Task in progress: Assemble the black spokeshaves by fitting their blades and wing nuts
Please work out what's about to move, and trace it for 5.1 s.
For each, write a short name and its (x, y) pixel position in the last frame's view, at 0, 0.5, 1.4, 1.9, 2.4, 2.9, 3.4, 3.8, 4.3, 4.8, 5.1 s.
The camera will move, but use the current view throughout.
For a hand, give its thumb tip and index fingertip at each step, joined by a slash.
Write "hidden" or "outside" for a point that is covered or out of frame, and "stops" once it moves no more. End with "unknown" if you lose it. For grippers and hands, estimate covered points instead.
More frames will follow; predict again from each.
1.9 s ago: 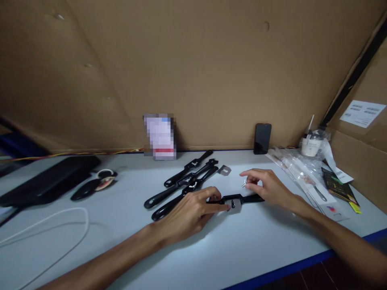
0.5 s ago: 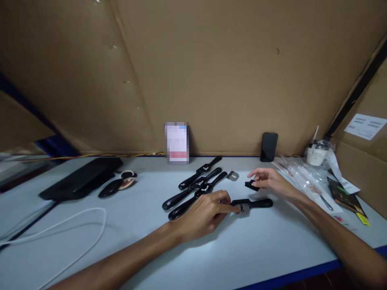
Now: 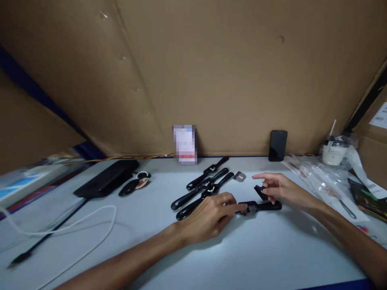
black spokeshave cap plate: (261, 193) (251, 209) (251, 211) (252, 210) (250, 211) (251, 212) stops
small silver wing nut: hidden hidden (262, 184) (262, 185) (261, 184) (261, 184) (261, 184) (259, 186) (258, 189) (256, 193) (251, 207)
left hand: (232, 212)/(246, 209) (227, 221)/(235, 224) (233, 213)/(245, 209) (233, 213)/(245, 214) stops
right hand: (264, 193)/(252, 183) (258, 206)/(255, 202) (265, 184)/(265, 185) (266, 184)/(262, 184) (250, 222)/(247, 212) (250, 224)/(249, 209) (267, 177)/(267, 177) (261, 186)/(261, 186) (261, 189)/(262, 190) (256, 195)/(260, 193) (255, 209)/(251, 211)

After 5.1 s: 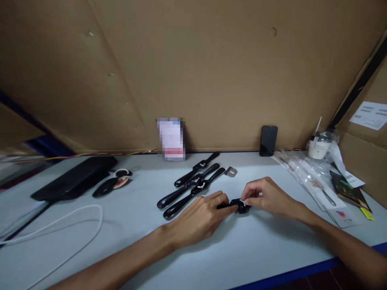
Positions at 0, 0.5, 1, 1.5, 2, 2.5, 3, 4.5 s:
small silver wing nut: (242, 201) (242, 210) (245, 205) (244, 209) (243, 206) (244, 205) hidden (236, 209)
left hand: (224, 209)/(238, 210) (237, 217)/(235, 211) stops
right hand: (246, 203)/(242, 204) (248, 209)/(246, 215) (250, 203)/(239, 206) (247, 207)/(239, 212) (247, 204)/(241, 212) (254, 205)/(244, 213) (249, 206)/(240, 212) (237, 207)/(231, 207)

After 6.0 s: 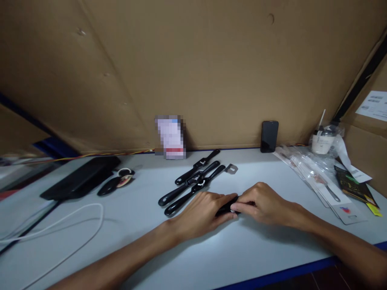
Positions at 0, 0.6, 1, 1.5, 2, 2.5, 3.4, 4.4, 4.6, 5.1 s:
black spokeshave: (236, 205) (234, 206) (238, 205) (237, 204) (238, 205) (237, 205) (237, 204) (251, 196) stops
black spokeshave: (200, 185) (200, 185) (200, 185) (200, 185) (200, 185) (200, 185) (200, 185) (200, 185) (201, 182) (204, 178)
black spokeshave cap plate: hidden hidden (239, 207) (239, 207) (238, 207) (237, 207) (239, 205) (254, 196) stops
small silver wing nut: (233, 209) (232, 210) (238, 206) (238, 207) (238, 207) (238, 208) (238, 206) (254, 197) stops
black spokeshave cap plate: (201, 184) (201, 184) (201, 184) (201, 184) (201, 184) (201, 184) (201, 184) (201, 184) (202, 182) (205, 177)
left hand: (236, 214)/(232, 207) (236, 214)/(231, 207) (237, 216)/(237, 199) (238, 215)/(236, 201) (238, 214)/(233, 206) (238, 216)/(235, 203) (213, 179)/(218, 176) (204, 172)/(205, 168) (211, 185)/(212, 177) (215, 184)/(214, 175)
right hand: (233, 204)/(242, 216) (233, 203)/(239, 216) (246, 210)/(244, 201) (249, 205)/(243, 204) (247, 209)/(238, 213) (240, 209)/(241, 213) (240, 212)/(239, 210) (260, 200)/(257, 200) (260, 200)/(256, 201) (262, 198)/(256, 204)

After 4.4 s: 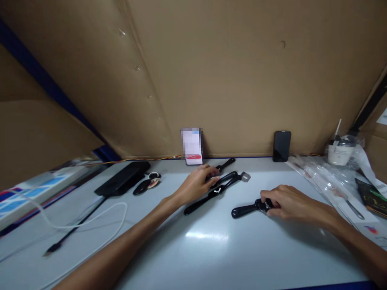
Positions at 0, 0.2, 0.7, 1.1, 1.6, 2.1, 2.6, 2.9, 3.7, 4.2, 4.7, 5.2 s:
black spokeshave: (264, 205) (263, 206) (264, 207) (232, 202) (210, 198) stops
black spokeshave: (217, 191) (218, 188) (221, 185) (222, 180) (245, 205) (249, 203) (244, 207) (245, 206) stops
black spokeshave cap plate: (267, 205) (267, 206) (267, 207) (234, 202) (225, 198) (216, 193) stops
small silver wing nut: (267, 207) (267, 207) (267, 207) (235, 202) hidden hidden hidden hidden hidden hidden hidden hidden
black spokeshave cap plate: (219, 191) (220, 189) (222, 184) (223, 181) (243, 208) (249, 205) (245, 210) (247, 209) stops
small silver wing nut: (218, 190) hidden hidden hidden (242, 212) (248, 205) (245, 209) (246, 206) (247, 207) (245, 209) (248, 208) (247, 205)
left hand: (219, 179)/(220, 175) (225, 192)/(226, 184) (229, 191)/(228, 183) (224, 173)/(227, 172) (236, 206)/(246, 202) (237, 209)/(243, 201) (244, 214)/(241, 210) (243, 213)/(240, 210) (242, 213)/(243, 208) (242, 213)/(244, 207) (242, 213)/(245, 206) (242, 213)/(243, 208)
right hand: (273, 210)/(270, 210) (273, 211)/(269, 211) (275, 209)/(269, 214) (253, 213)/(237, 206) (261, 189)/(255, 194) (260, 201)/(255, 200) (250, 209)/(241, 210) (250, 203)/(244, 205) (259, 202)/(246, 207) (264, 202)/(249, 210) (266, 198)/(254, 206) (262, 198)/(248, 206)

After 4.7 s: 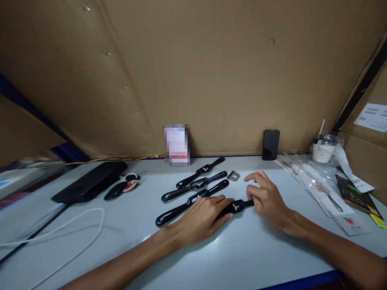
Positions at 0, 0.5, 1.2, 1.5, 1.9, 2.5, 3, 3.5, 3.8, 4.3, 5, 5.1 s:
black spokeshave: (197, 199) (197, 199) (197, 199) (197, 199) (197, 199) (197, 199) (197, 199) (194, 202) (197, 200) (227, 208) (234, 207) (234, 207)
black spokeshave: (237, 206) (236, 207) (236, 207) (236, 206) (237, 206) (235, 206) (237, 207) (228, 200) (260, 195) (237, 185) stops
black spokeshave cap plate: (203, 194) (203, 194) (203, 194) (203, 194) (203, 194) (203, 194) (203, 194) (212, 200) (217, 203) (226, 209) (235, 208) (236, 209)
small silver wing nut: hidden hidden hidden hidden hidden hidden hidden hidden hidden (223, 207) (236, 207) (234, 208)
black spokeshave cap plate: (238, 208) (237, 208) (237, 208) (238, 208) (238, 208) (236, 208) (237, 196) (263, 175) stops
left hand: (231, 213)/(234, 205) (231, 213)/(232, 208) (231, 212)/(234, 205) (231, 213)/(232, 207) (231, 213)/(231, 209) (230, 213)/(235, 197) (227, 213)/(233, 197) (223, 195)/(227, 183) (219, 193)/(223, 179) (217, 197)/(228, 187) (228, 215)/(229, 209) (228, 215)/(230, 210)
right hand: (255, 197)/(242, 205) (251, 197)/(237, 206) (252, 194)/(235, 184) (247, 201)/(237, 206) (254, 200)/(235, 207) (241, 199)/(235, 200) (241, 190)/(239, 197) (243, 199)/(235, 195) (257, 194)/(248, 198) (252, 186)/(246, 188) (237, 209)/(234, 207) (243, 206)/(234, 210)

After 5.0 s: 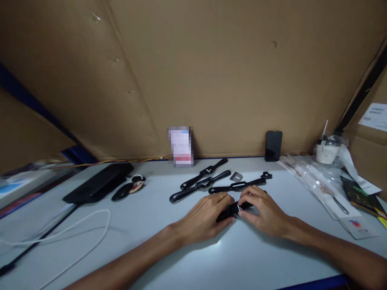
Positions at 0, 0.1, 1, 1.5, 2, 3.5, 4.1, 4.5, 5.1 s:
left hand: (232, 216)/(232, 210) (232, 216)/(233, 211) (231, 214)/(236, 206) (231, 214)/(235, 206) (231, 213)/(235, 207) (231, 213)/(236, 206) (231, 213)/(236, 206) (231, 212)/(235, 206) (229, 207)/(235, 194)
right hand: (240, 210)/(238, 208) (247, 207)/(237, 212) (251, 197)/(240, 184) (252, 195)/(241, 179) (252, 193)/(242, 188) (253, 200)/(238, 205) (246, 195)/(244, 198) (245, 190)/(245, 197) (239, 210)/(232, 196)

